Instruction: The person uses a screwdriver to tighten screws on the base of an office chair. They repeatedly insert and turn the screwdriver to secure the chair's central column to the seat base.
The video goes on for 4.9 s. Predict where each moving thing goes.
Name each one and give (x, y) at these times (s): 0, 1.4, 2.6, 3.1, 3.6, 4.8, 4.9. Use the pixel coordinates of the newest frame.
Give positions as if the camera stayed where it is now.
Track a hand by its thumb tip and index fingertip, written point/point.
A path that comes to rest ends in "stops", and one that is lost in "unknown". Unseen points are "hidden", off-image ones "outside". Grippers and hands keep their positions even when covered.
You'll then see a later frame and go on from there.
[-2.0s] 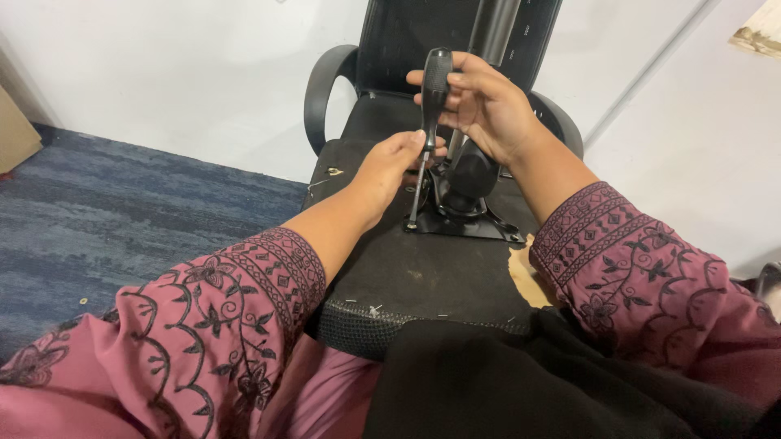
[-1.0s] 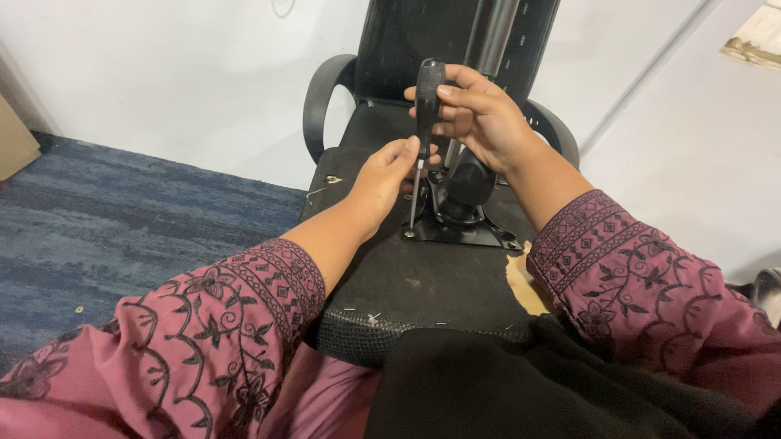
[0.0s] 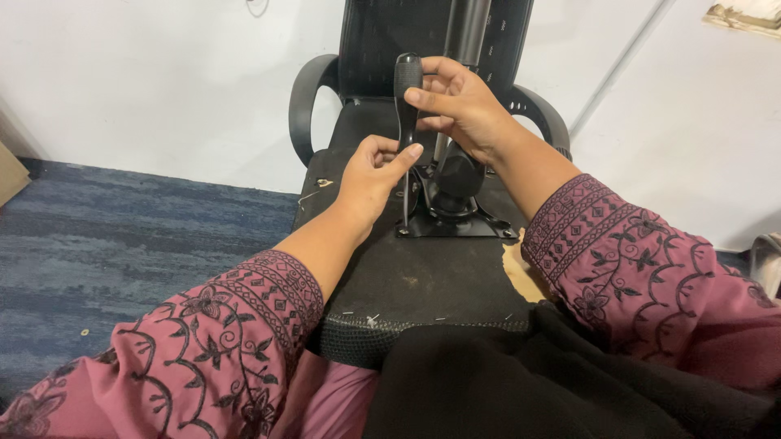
black-handled screwdriver: (408, 128) (408, 125) (417, 126) (415, 127) (412, 123) (363, 127) (363, 127)
left hand: (416, 148)/(407, 150) (397, 138)/(423, 153) (405, 139)/(430, 153) (405, 141)/(424, 156) (415, 140)/(412, 147) (365, 133)/(379, 138) (365, 133)/(380, 139)
right hand: (412, 95)/(410, 74) (414, 90)/(405, 72) (414, 105)/(408, 84) (422, 73)/(416, 81) (424, 69)/(399, 72) (410, 233)/(415, 225) (408, 235)/(415, 226)

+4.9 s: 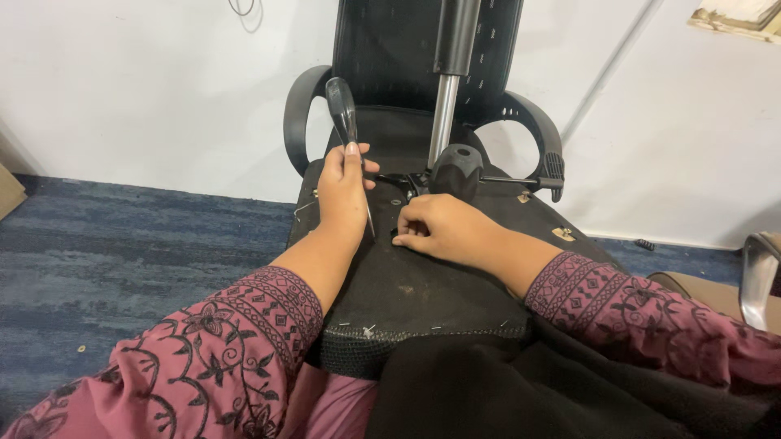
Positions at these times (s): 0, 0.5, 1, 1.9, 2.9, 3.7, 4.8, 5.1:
right hand: (398, 245)/(404, 236) (397, 244)/(393, 236) (399, 246)/(395, 238) (399, 243)/(395, 234) (401, 246)/(394, 238) (396, 228)/(396, 221) (399, 245)/(404, 236) (404, 244)/(403, 240)

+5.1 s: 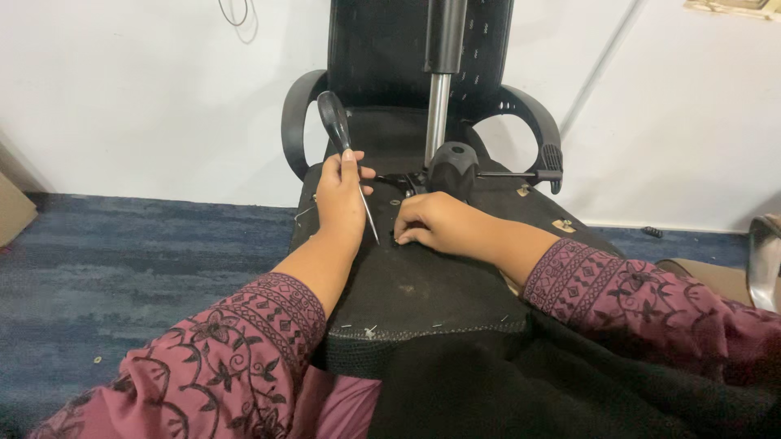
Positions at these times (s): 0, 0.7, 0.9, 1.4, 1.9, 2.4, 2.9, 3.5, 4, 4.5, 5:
black-handled screwdriver: (345, 149) (345, 149) (345, 148) (346, 149) (346, 150) (348, 147) (354, 144) (360, 142) (368, 141) (378, 142) (378, 142)
left hand: (348, 155)/(362, 158) (348, 153)/(362, 157) (348, 153)/(362, 156) (348, 154)/(362, 157) (349, 153)/(362, 158) (351, 152)/(365, 156) (364, 151)/(367, 156) (365, 149)/(377, 145) (364, 151)/(377, 135) (373, 151)/(388, 140) (378, 153)/(389, 141)
right hand: (401, 244)/(401, 239) (398, 242)/(396, 230) (401, 241)/(399, 231) (403, 238)/(396, 229) (400, 241)/(394, 231) (399, 245)/(395, 235) (397, 247)/(395, 236) (401, 216)/(384, 204) (393, 223)/(385, 200) (391, 225)/(388, 209) (380, 125)/(392, 99)

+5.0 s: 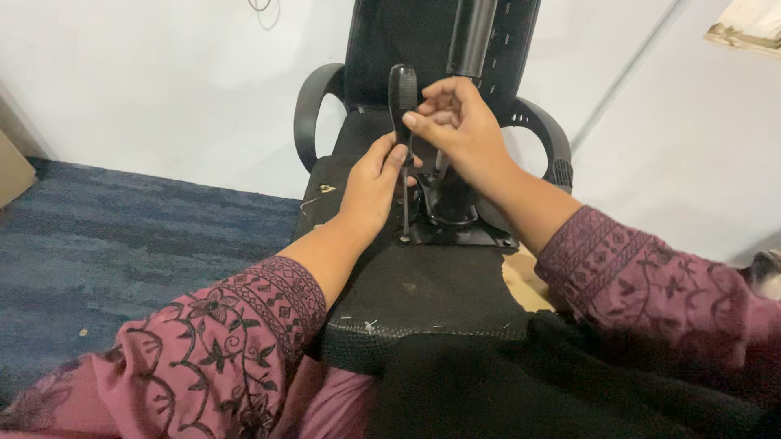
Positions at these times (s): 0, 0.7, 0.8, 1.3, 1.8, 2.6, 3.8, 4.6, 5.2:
left hand: (402, 147)/(414, 136) (406, 146)/(420, 155) (411, 148)/(417, 158) (402, 146)/(419, 151) (410, 153)/(409, 157) (398, 147)/(420, 152) stops
right hand: (410, 118)/(424, 93) (427, 68)/(400, 74) (424, 74)/(400, 78) (423, 83)/(402, 80) (427, 80)/(412, 84) (424, 91)/(416, 85) (425, 80)/(400, 80) (420, 92)/(407, 91) (428, 89)/(409, 85)

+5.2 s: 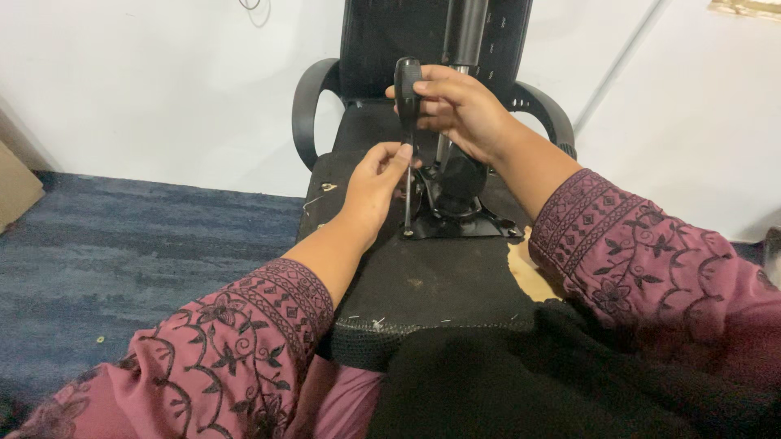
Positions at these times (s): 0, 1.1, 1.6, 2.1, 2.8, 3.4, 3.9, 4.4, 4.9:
left hand: (407, 148)/(415, 154) (405, 147)/(415, 155) (398, 144)/(421, 150) (397, 139)/(420, 142) (396, 139)/(419, 140) (393, 136)/(416, 138) (391, 135)/(419, 142) stops
right hand: (422, 85)/(403, 82) (405, 89)/(401, 82) (406, 92)/(401, 78) (411, 89)/(406, 71) (410, 87)/(402, 73) (408, 91)/(406, 76) (405, 96)/(404, 76) (404, 97)/(404, 74) (410, 82)/(406, 79)

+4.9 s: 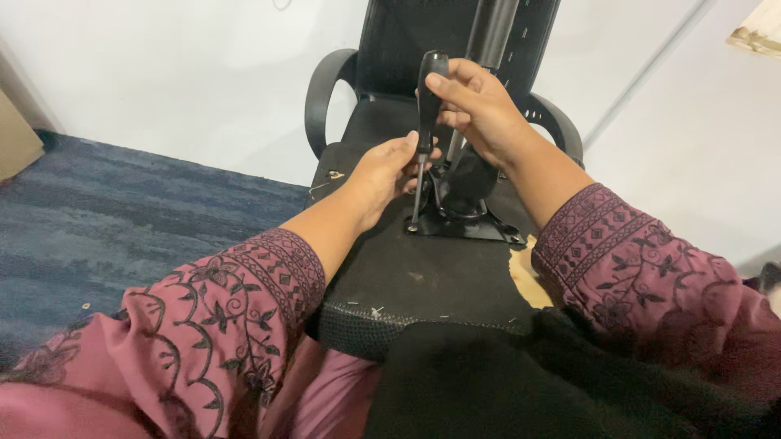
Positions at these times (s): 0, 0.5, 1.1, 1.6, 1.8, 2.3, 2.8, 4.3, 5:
black-handled screwdriver: (427, 124) (432, 123) (429, 124) (428, 122) (428, 122) (432, 124) (430, 126) (432, 103) (437, 104)
left hand: (414, 133)/(435, 146) (430, 142)/(430, 145) (439, 144)/(429, 139) (419, 135)/(433, 140) (421, 136)/(430, 138) (425, 141)/(433, 139) (428, 143)/(430, 141) (393, 130)/(395, 126) (340, 139)/(338, 141)
right hand: (435, 79)/(430, 76) (453, 71)/(431, 65) (443, 71)/(419, 70) (449, 65)/(416, 66) (435, 73)/(416, 65) (450, 70)/(431, 70) (434, 81)/(432, 68) (450, 73)/(458, 57) (445, 78)/(453, 56)

